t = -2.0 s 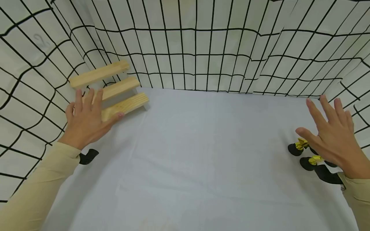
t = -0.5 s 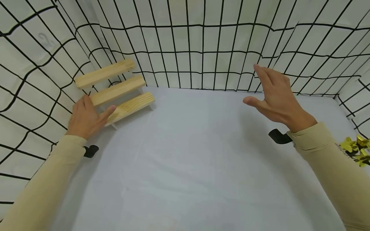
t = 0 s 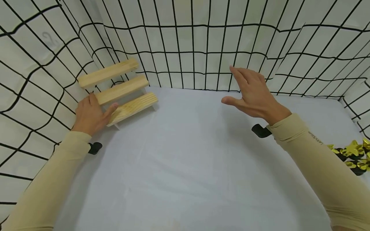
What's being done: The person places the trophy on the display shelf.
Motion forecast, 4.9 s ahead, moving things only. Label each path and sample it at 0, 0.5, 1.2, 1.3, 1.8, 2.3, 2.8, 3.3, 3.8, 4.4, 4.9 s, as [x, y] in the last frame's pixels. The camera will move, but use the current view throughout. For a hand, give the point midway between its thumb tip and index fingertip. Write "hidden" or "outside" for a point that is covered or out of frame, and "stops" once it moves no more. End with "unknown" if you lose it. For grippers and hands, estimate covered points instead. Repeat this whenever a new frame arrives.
three-tier wooden display shelf: [121, 90] [122, 90] [122, 91] [124, 91] [132, 95] [137, 99] [143, 102] [157, 103] [171, 104] [191, 103] [209, 104]
left hand: [98, 98] [101, 102] [100, 100] [100, 100] [107, 104] [113, 107] [121, 109] [131, 110] [145, 111] [165, 109] [182, 109]
right hand: [218, 83] [197, 83] [168, 86] [165, 86] [155, 93] [148, 99] [156, 102] [170, 106] [185, 108] [204, 109] [221, 109]

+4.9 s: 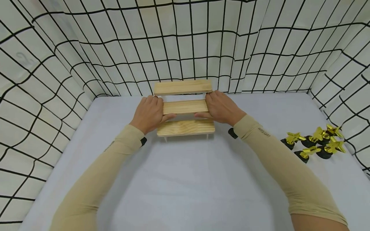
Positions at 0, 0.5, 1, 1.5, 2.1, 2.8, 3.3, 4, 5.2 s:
three-tier wooden display shelf: [184, 107] [198, 107] [205, 108] stops
left hand: [160, 114] [173, 113] [180, 114] stops
right hand: [197, 111] [210, 110] [218, 112] [220, 111] [236, 96] [281, 89] [318, 95] [353, 117] [329, 139]

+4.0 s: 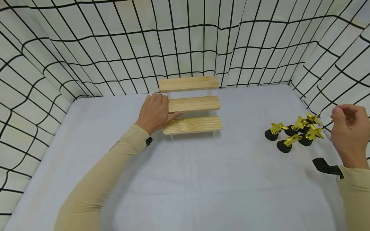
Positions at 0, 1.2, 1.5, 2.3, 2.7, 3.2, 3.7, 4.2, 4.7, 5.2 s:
right hand: [328, 107] [309, 128] [302, 131] [300, 136] [303, 136] [306, 136] [307, 136] [315, 131] unknown

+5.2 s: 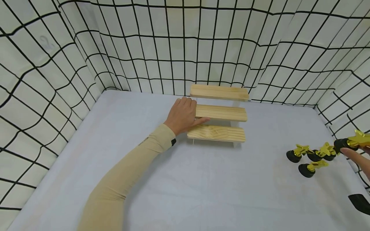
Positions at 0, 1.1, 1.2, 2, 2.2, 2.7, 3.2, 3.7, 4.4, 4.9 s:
gold star trophy with black base: hidden [306, 127] [302, 126] [275, 124] [269, 125] [254, 126] [241, 124] [226, 123] [217, 123] [211, 127]

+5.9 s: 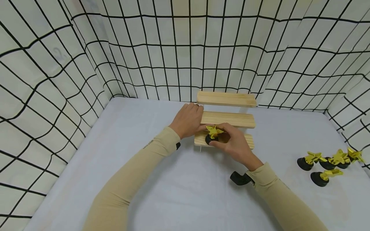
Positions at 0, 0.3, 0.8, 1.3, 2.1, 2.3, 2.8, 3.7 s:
right hand: [204, 137] [204, 137] [204, 136] [205, 136] [217, 133] [221, 132] [234, 130] [268, 126]

